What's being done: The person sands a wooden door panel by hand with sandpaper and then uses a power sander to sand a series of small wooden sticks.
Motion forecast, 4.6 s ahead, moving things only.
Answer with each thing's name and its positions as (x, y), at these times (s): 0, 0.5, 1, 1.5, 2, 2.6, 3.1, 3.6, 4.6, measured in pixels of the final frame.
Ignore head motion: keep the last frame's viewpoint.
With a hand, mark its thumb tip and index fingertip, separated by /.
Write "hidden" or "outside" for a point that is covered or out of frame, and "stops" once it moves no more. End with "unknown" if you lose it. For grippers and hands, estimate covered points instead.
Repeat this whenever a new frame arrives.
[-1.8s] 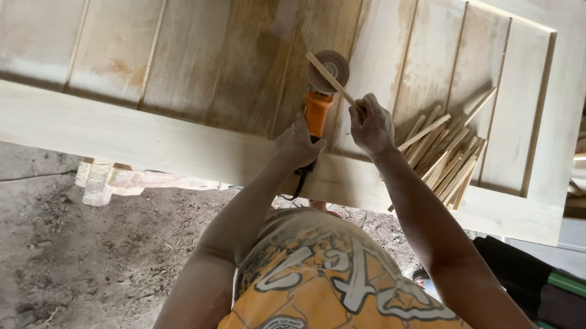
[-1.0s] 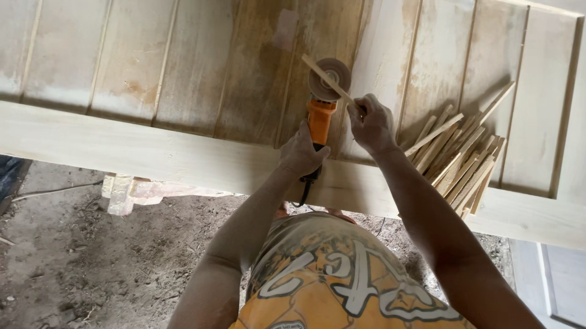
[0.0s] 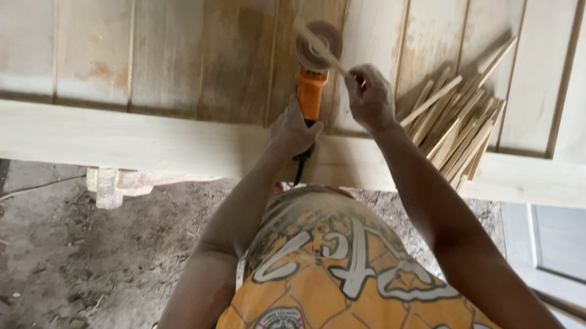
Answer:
thin wooden stick: (330, 58) (319, 58) (336, 55) (331, 56) (354, 57) (354, 58) (342, 52) (329, 59) (333, 56)
right hand: (348, 77)/(352, 79) (340, 76)/(346, 80) (355, 77)/(359, 82) (352, 75)/(356, 80) (364, 71)/(369, 77) (369, 70)/(361, 81) (352, 77)/(356, 74) (347, 81)/(350, 81) (353, 80)/(355, 79)

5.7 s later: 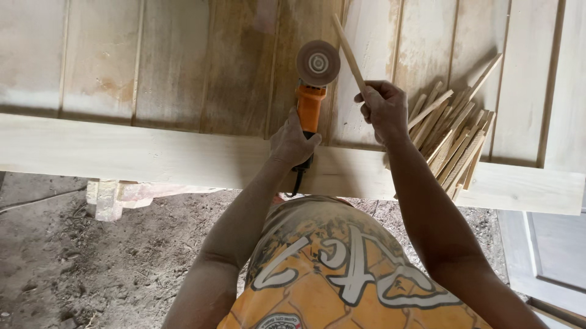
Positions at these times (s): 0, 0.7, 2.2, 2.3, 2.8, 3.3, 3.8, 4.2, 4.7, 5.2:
thin wooden stick: (351, 57) (337, 66) (361, 112) (368, 116) (353, 71) (333, 55) (336, 60) (345, 85) (354, 81) (329, 54)
right hand: (365, 90)/(362, 87) (353, 91)/(356, 86) (375, 132)/(373, 134) (381, 136)/(379, 137) (369, 105)/(364, 101) (347, 87)/(349, 81) (350, 88)/(354, 90) (359, 112)/(365, 113) (375, 111)/(367, 110) (343, 84)/(350, 82)

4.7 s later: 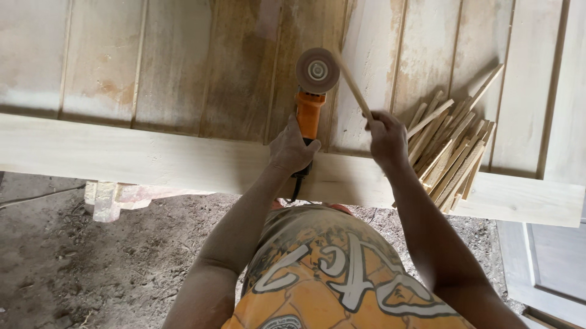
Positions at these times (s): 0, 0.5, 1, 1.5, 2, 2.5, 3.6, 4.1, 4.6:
thin wooden stick: (354, 89) (330, 62) (343, 87) (368, 105) (336, 73) (362, 121) (362, 120) (333, 57) (363, 118)
right hand: (374, 119)/(366, 118) (343, 91)/(350, 90) (357, 120)/(363, 121) (379, 138)/(383, 140) (349, 106)/(355, 105) (376, 147)/(377, 148) (374, 144)/(376, 147) (349, 91)/(356, 91) (373, 148)/(378, 150)

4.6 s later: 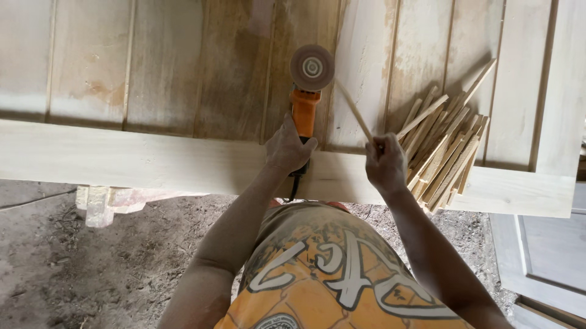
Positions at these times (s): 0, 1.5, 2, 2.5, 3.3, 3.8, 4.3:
thin wooden stick: (355, 113) (314, 52) (362, 124) (404, 110) (364, 147) (361, 143) (361, 150)
left hand: (313, 142)/(285, 113) (310, 143)/(282, 113) (313, 143)/(285, 113) (319, 150)/(293, 117) (341, 119)/(348, 99) (322, 114)/(330, 105) (295, 123)/(306, 121)
right hand: (367, 143)/(372, 145) (335, 89)/(338, 87) (375, 152)/(376, 155) (409, 163)/(402, 161) (389, 184)/(389, 176) (406, 181)/(404, 170) (434, 173)/(422, 166)

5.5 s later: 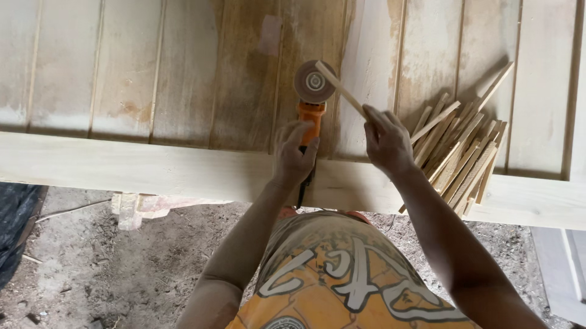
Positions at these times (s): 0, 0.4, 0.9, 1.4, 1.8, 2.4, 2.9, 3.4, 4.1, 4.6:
thin wooden stick: (345, 93) (345, 99) (352, 88) (339, 88) (319, 100) (338, 85) (334, 100) (318, 87) (331, 72) (312, 80)
left hand: (318, 140)/(309, 124) (314, 141)/(294, 118) stops
right hand: (365, 123)/(365, 108) (361, 128)/(360, 112) (369, 121)/(369, 106) (358, 118)/(357, 105) (346, 117)/(343, 104) (355, 113)/(351, 106) (352, 126)/(353, 119) (342, 108)/(347, 109) (347, 100)/(347, 98) (339, 102)/(339, 103)

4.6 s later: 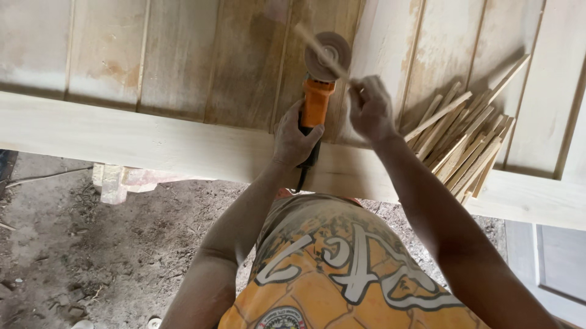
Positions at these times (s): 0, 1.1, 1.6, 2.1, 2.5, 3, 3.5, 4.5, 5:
thin wooden stick: (327, 58) (361, 84) (363, 88) (344, 58) (344, 36) (341, 37) (353, 69) (334, 28) (350, 69)
left hand: (321, 126)/(302, 98) (356, 114)/(363, 108) (326, 131)/(308, 99) (323, 133)/(305, 101) (321, 130)/(305, 99) (321, 130)/(305, 99) (320, 127)/(304, 97) (318, 131)/(302, 103) (318, 133)/(302, 104)
right hand: (353, 86)/(353, 86) (369, 135)/(367, 109) (377, 129)/(380, 116) (363, 94)/(365, 82) (362, 69)/(363, 61) (355, 71)/(363, 70) (371, 108)/(376, 109) (352, 65)/(357, 63) (364, 110)/(370, 106)

